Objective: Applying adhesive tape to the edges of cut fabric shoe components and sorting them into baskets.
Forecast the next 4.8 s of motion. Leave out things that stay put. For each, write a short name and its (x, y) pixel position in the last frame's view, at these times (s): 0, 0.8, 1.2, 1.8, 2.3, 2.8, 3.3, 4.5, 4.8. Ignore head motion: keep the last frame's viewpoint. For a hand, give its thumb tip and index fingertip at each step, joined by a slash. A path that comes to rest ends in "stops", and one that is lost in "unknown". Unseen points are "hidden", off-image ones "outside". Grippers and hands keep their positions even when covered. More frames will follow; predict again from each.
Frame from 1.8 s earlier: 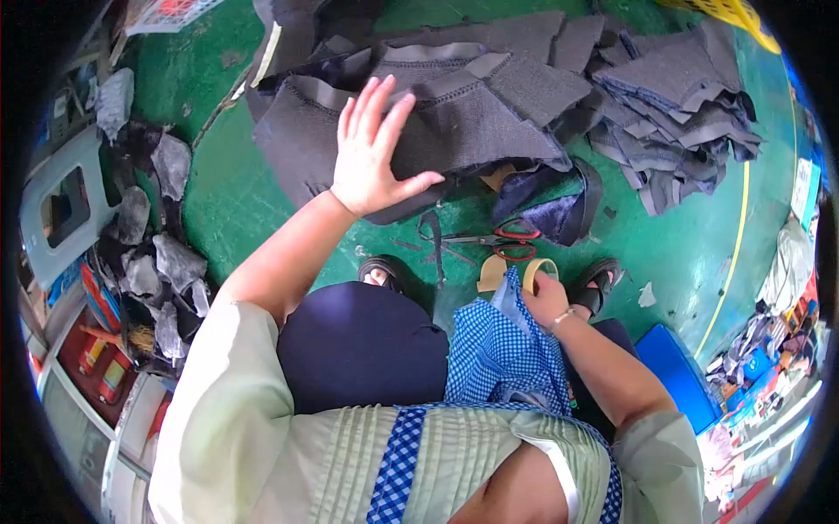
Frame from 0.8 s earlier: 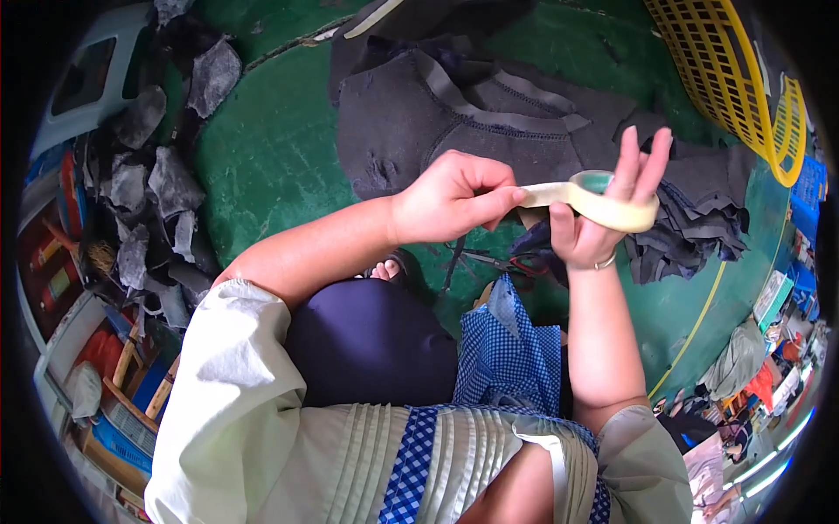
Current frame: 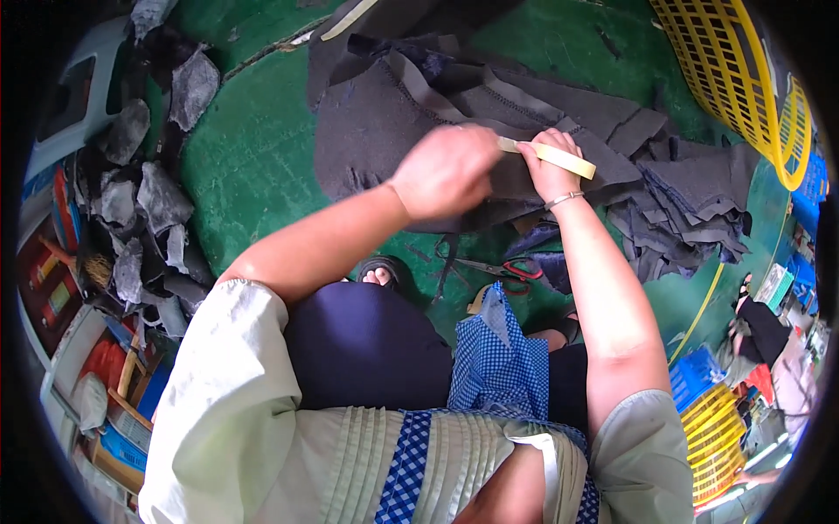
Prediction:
roll of pale yellow tape: (562, 160) (549, 205) (564, 225) (615, 197) (584, 143) (594, 80) (583, 175) (559, 178) (551, 163)
dark grey fabric shoe piece: (433, 141) (205, 59) (239, 101) (239, 101) (239, 101) (239, 101) hidden hidden hidden
dark grey fabric shoe piece: hidden (473, 176) (473, 176) (473, 176) (507, 179) (502, 188) (161, 226) (282, 171) (282, 171)
left hand: (467, 169)/(477, 138) (216, 114)/(219, 61) (516, 220)/(512, 228) (516, 196)/(499, 205) (497, 172)/(479, 169) (493, 209)/(513, 168) (225, 181)/(216, 135) (474, 165)/(453, 159) (472, 170)/(466, 147)
right hand: (519, 147)/(533, 149) (506, 206)/(525, 178) (476, 251)/(521, 145) (587, 186)/(586, 147) (538, 145)/(552, 141) (580, 126)/(583, 113) (524, 175)/(546, 159) (520, 167)/(533, 166) (509, 172)/(522, 167)

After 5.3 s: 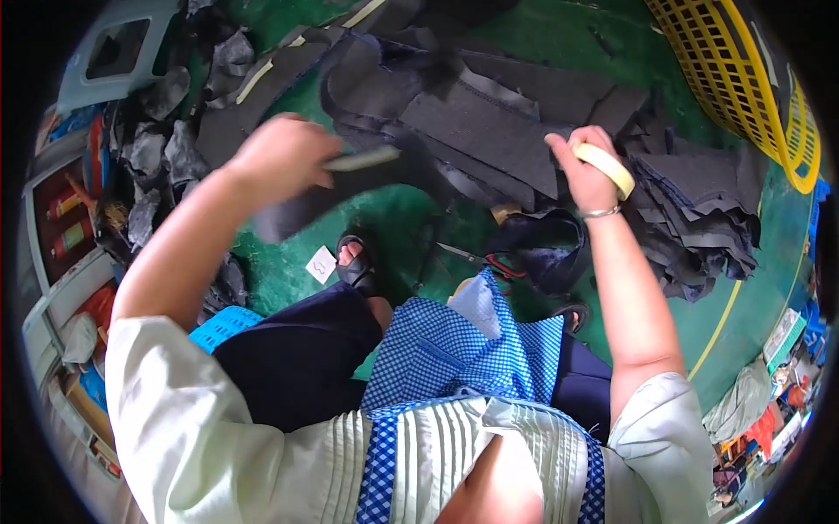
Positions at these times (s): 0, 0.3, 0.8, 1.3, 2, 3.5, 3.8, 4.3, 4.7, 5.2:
roll of pale yellow tape: (603, 169) (558, 176) (536, 186) (558, 156) (549, 134) (601, 179) (522, 166) (510, 154) (546, 147) (526, 161)
dark grey fabric shoe piece: (354, 177) (259, 102) stops
dark grey fabric shoe piece: (459, 131) (459, 131) (459, 131) (455, 120) (459, 123) (342, 43) (216, 109) (256, 98) stops
dark grey fabric shoe piece: hidden hidden hidden hidden hidden (439, 142) (439, 142) (439, 142) (439, 142) (413, 133)
left hand: (326, 184)/(326, 157) (252, 105)/(257, 74) (494, 166)/(484, 178) (460, 99)/(442, 96) (476, 146)/(457, 96) (265, 77)/(298, 27) (241, 137)/(228, 100) (460, 133)/(456, 150) (424, 96)/(406, 93) (420, 171)/(456, 138)
right hand: (547, 142)/(574, 148) (491, 168)/(535, 114) (449, 201)/(514, 95) (510, 127)/(527, 128) (501, 123)/(515, 131) (551, 137)/(569, 145) (465, 163)/(496, 113) (429, 166)/(483, 70) (501, 115)/(511, 112) (482, 148)/(497, 152)

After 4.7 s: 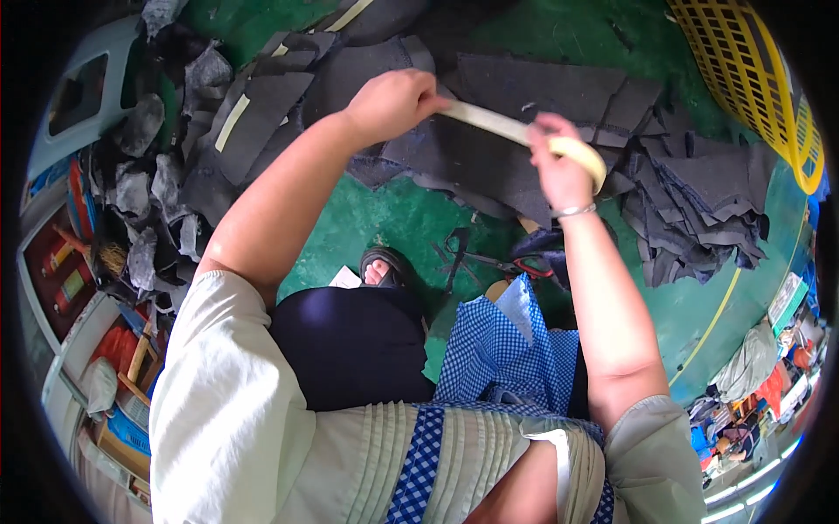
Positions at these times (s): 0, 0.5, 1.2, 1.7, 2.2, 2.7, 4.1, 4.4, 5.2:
roll of pale yellow tape: (578, 161) (548, 163) (530, 208) (597, 83) (577, 124) (618, 180) (526, 137) (556, 154) (687, 182)
dark grey fabric shoe piece: (446, 141) (429, 143) (204, 98) (241, 136) stops
stack of dark grey fabric pieces: (544, 92) (544, 92) (544, 92) (494, 130) (499, 155) (509, 162) (503, 177) stops
dark grey fabric shoe piece: hidden hidden hidden hidden hidden hidden (450, 179) (478, 155) (537, 102)
left hand: (446, 110)/(424, 106) (442, 184)/(479, 148) (171, 174)/(161, 130) (444, 214)/(431, 222) (523, 196)/(503, 222) (525, 213)/(517, 187) (415, 134)/(406, 149) (428, 143)/(409, 146) (461, 91)/(519, 59)
right hand: (531, 129)/(539, 121) (503, 152)/(518, 154) (484, 196)/(501, 171) (559, 125)/(556, 82) (537, 174)/(549, 126) (544, 209)/(572, 166) (523, 105)/(523, 66) (499, 145)/(516, 146) (651, 122)/(646, 127)

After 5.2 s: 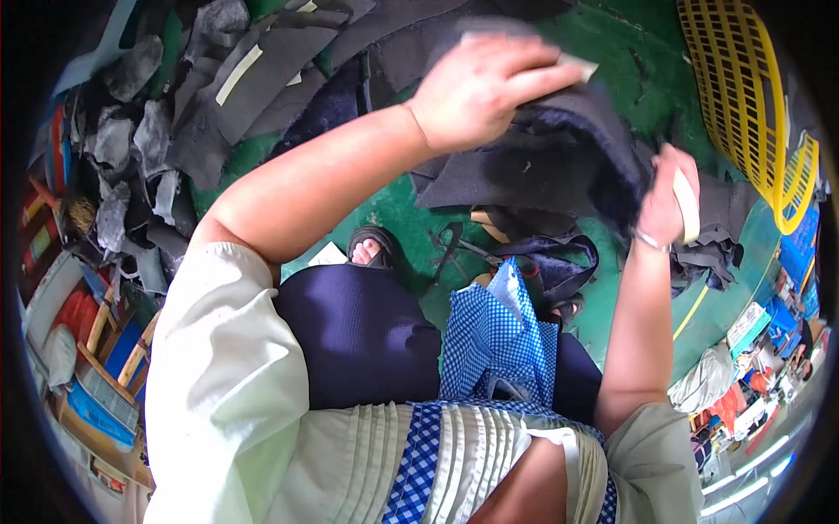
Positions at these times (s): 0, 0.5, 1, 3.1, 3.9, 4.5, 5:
roll of pale yellow tape: (684, 206) (579, 189) (622, 158) (537, 140) (525, 112) (635, 173) (636, 127)
dark grey fabric shoe piece: (570, 111) (454, 31) (454, 31) hidden hidden hidden hidden
dark grey fabric shoe piece: hidden hidden hidden (486, 161) (478, 144) (488, 33) (468, 36)
left hand: (509, 86)/(575, 73) (508, 144)/(486, 140) (529, 133)/(508, 143) (465, 127)/(458, 134) (446, 182)/(473, 137) (447, 38)/outside (565, 127)/(547, 130)
right hand: (662, 150)/(656, 153) (497, 210)/(570, 107) (613, 132)/(612, 93) (523, 123)/(533, 85) (496, 145)/(498, 137) (570, 171)/(627, 104) (563, 134)/(608, 72)

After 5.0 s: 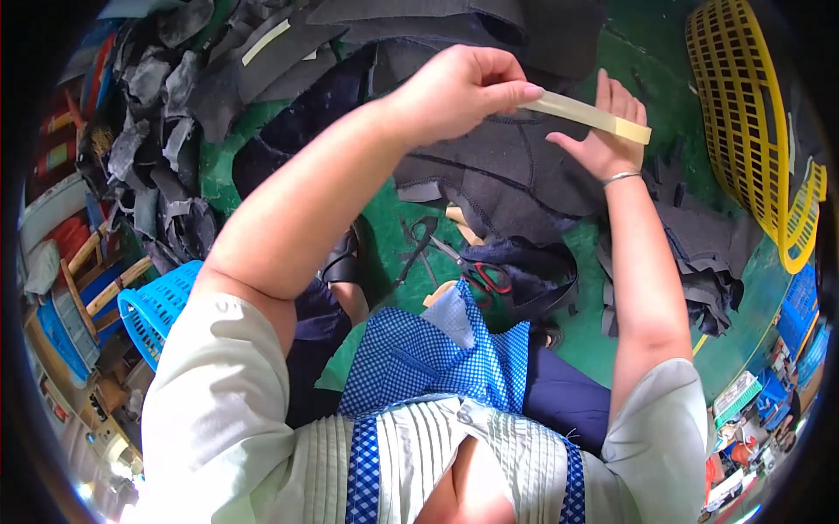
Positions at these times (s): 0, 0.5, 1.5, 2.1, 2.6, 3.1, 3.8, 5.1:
roll of pale yellow tape: (621, 128) (533, 141) (520, 190) (590, 211) (548, 192) (540, 170) (523, 174) (612, 269)
dark grey fabric shoe piece: (505, 151) (480, 139) hidden hidden hidden hidden hidden hidden
dark grey fabric shoe piece: hidden hidden (541, 171) (566, 105) (504, 168) (494, 164) (496, 166) (472, 40)
dark grey fabric shoe piece: hidden hidden hidden hidden (514, 250) (514, 250) (514, 250) (545, 276)
left hand: (528, 99)/(513, 106) (442, 115)/(423, 107) unknown
right hand: (545, 135)/(591, 69) (496, 131)/(512, 130) (474, 194)/(497, 163) (551, 165)/(567, 177) (509, 191)/(522, 175) (479, 192)/(510, 104) (490, 155)/(502, 154) (568, 251)/(579, 255)

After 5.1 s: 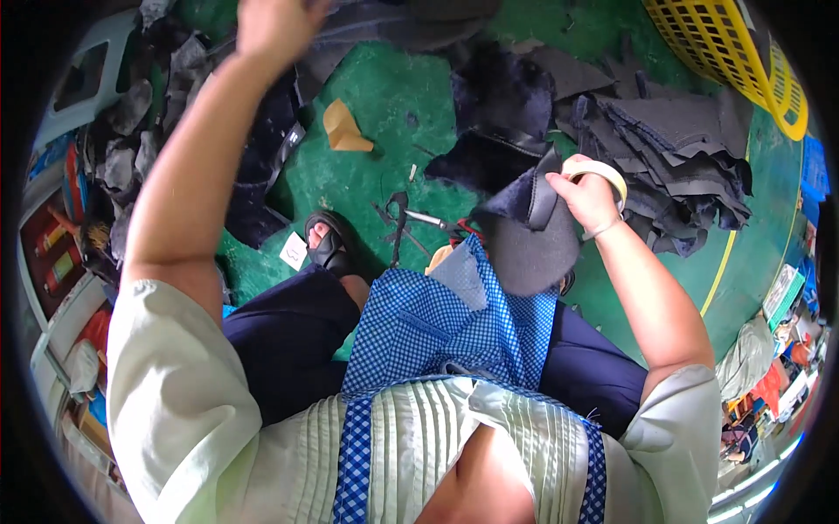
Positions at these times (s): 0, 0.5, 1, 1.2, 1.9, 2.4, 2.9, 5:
roll of pale yellow tape: (595, 182) (591, 254) (501, 129) (492, 114) (511, 74) (516, 45) (547, 109) (497, 110)
dark grey fabric shoe piece: (518, 210) (471, 193) (411, 113) (392, 119) (433, 113) (422, 125) (201, 134) (203, 144)
left hand: (303, 39)/(301, 3) (450, 190)/(493, 124) (411, 108)/(412, 92) (454, 107)/(459, 137) (425, 103)/(415, 116) (434, 143)/(439, 101) (157, 184)/(162, 137) (423, 96)/(422, 108)
right hand: (540, 177)/(554, 178) (506, 232)/(536, 219) (436, 152)/(457, 100) (429, 166)/(441, 61) (466, 82)/(479, 78) (491, 82)/(502, 71) (497, 107)/(523, 81) (498, 67)/(482, 61)

